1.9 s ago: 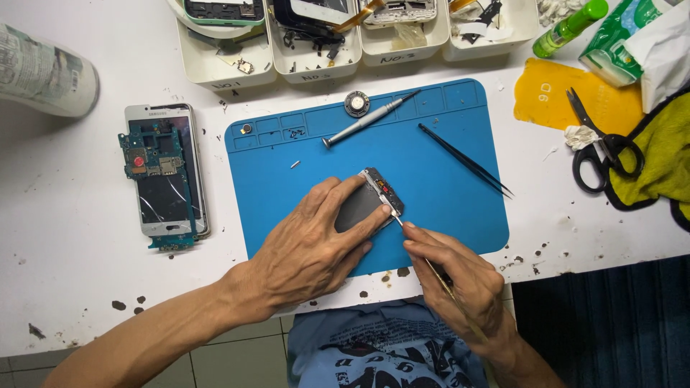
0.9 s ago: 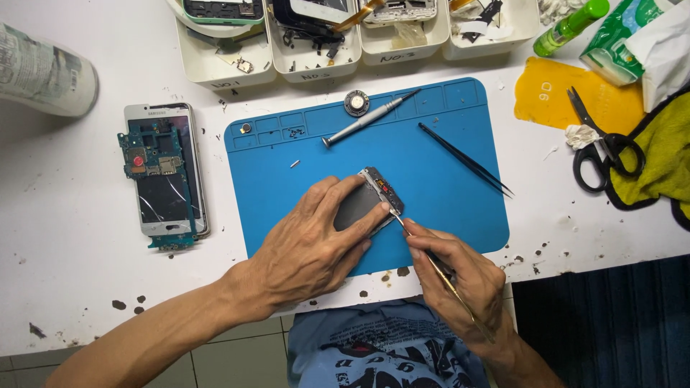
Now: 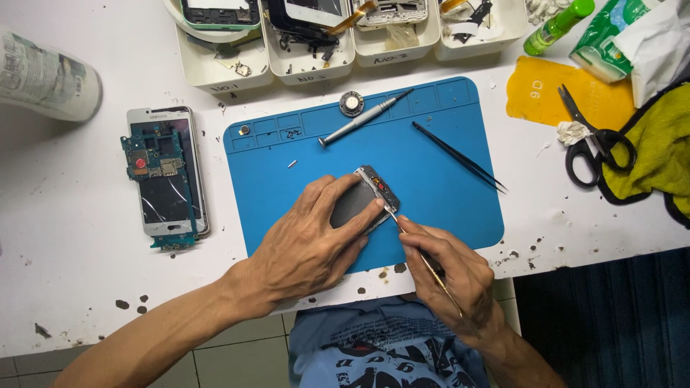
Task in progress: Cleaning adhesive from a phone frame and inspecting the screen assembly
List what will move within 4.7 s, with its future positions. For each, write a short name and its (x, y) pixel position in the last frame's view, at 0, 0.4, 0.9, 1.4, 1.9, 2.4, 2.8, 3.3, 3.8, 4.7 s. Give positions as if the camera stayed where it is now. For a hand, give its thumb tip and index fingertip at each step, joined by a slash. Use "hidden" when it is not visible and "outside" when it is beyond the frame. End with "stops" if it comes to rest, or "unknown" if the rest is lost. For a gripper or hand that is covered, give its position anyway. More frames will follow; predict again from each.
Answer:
gold-handled scraping knife: (430, 269) (434, 271) (433, 271) (436, 274) (430, 266) (424, 260) (488, 252) (474, 328) (465, 286) (432, 260)
left hand: (364, 240)/(380, 201) (364, 237)/(382, 209) (365, 240)/(383, 205) (365, 239)/(383, 206) (363, 238)/(379, 201) (364, 239)/(376, 199) (367, 240)/(365, 186) (366, 320)/(371, 313) (293, 261)/(275, 284) (367, 231)/(361, 196)
right hand: (407, 248)/(403, 235) (410, 257)/(406, 245) (409, 249)/(406, 237) (409, 254)/(408, 241) (405, 245)/(401, 233) (397, 238)/(395, 228) (460, 238)/(453, 231) (447, 332)/(438, 322) (434, 272)/(440, 259) (402, 238)/(403, 229)

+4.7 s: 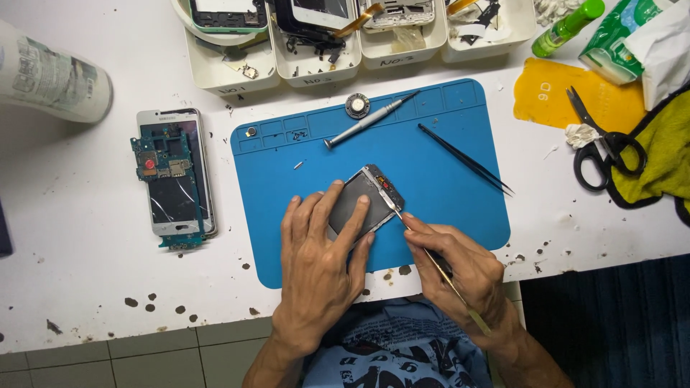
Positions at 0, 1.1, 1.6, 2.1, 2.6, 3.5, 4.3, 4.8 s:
gold-handled scraping knife: (436, 264) (444, 262) (437, 260) (421, 248) (487, 273) (473, 279) (436, 267) (451, 279)
left hand: (371, 234)/(365, 200) (371, 235)/(365, 199) (371, 233)/(364, 197) (368, 234)/(364, 198) (372, 256)/(349, 212) (193, 239)/(183, 258) (361, 246)/(350, 203) (362, 246)/(349, 201)
right hand: (405, 242)/(406, 232) (413, 244)/(411, 231) (407, 244)/(405, 230) (392, 230)/(389, 218) (447, 263)/(439, 256) (434, 261)/(435, 249) (408, 249)/(407, 235) (421, 258)/(424, 247)

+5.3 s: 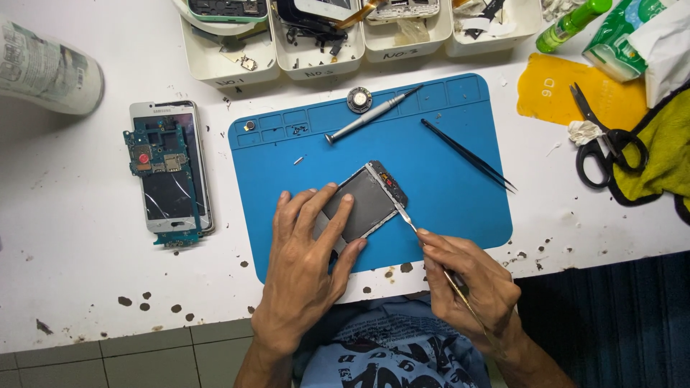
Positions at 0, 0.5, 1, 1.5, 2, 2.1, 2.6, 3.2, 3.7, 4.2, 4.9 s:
gold-handled scraping knife: (447, 276) (454, 275) (442, 270) (442, 272) (437, 263) (438, 263) (430, 251) (497, 297) (474, 339) (485, 374) (544, 299)
gray metal phone frame: (347, 213) (348, 214) (348, 214) (349, 214) (347, 215) (347, 215) (345, 215) (339, 224) stops
left hand: (363, 242)/(350, 197) (363, 241)/(350, 196) (363, 242)/(350, 197) (362, 242)/(349, 197) (362, 243)/(349, 198) (362, 243)/(349, 199) (361, 243)/(347, 199) (366, 278)/(354, 222) (394, 359)/(393, 359) (375, 345)/(389, 345) (284, 253)/(298, 220)
right hand: (424, 258)/(426, 248) (427, 255)/(430, 247) (418, 253)/(419, 242) (416, 248)/(416, 238) (407, 241)/(409, 230) (407, 239)/(408, 229) (404, 232)/(404, 220) (477, 295)/(468, 285) (464, 342)/(463, 332) (458, 372)/(455, 364) (500, 278)/(496, 262)

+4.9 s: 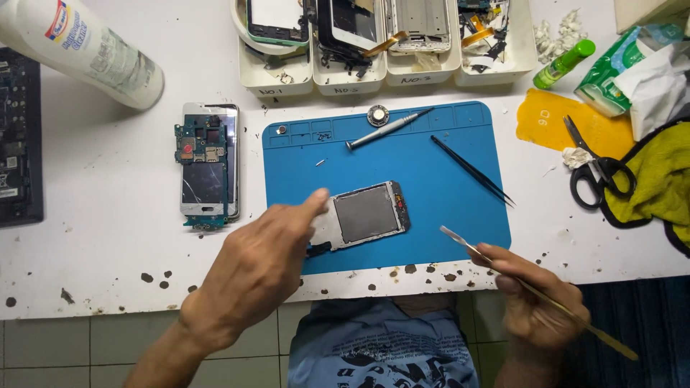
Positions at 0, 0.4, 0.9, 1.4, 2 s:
gold-handled scraping knife: (539, 293) (468, 250) (448, 248) (438, 252) (439, 251)
left hand: (305, 230)/(322, 194) (389, 241)/(386, 193) (389, 234)/(389, 189) (387, 231)/(401, 195) (388, 229)/(402, 195)
right hand: (498, 274)/(494, 260) (434, 223)/(435, 210) (426, 227)/(420, 221) (419, 232)/(414, 219) (421, 235)/(417, 221)

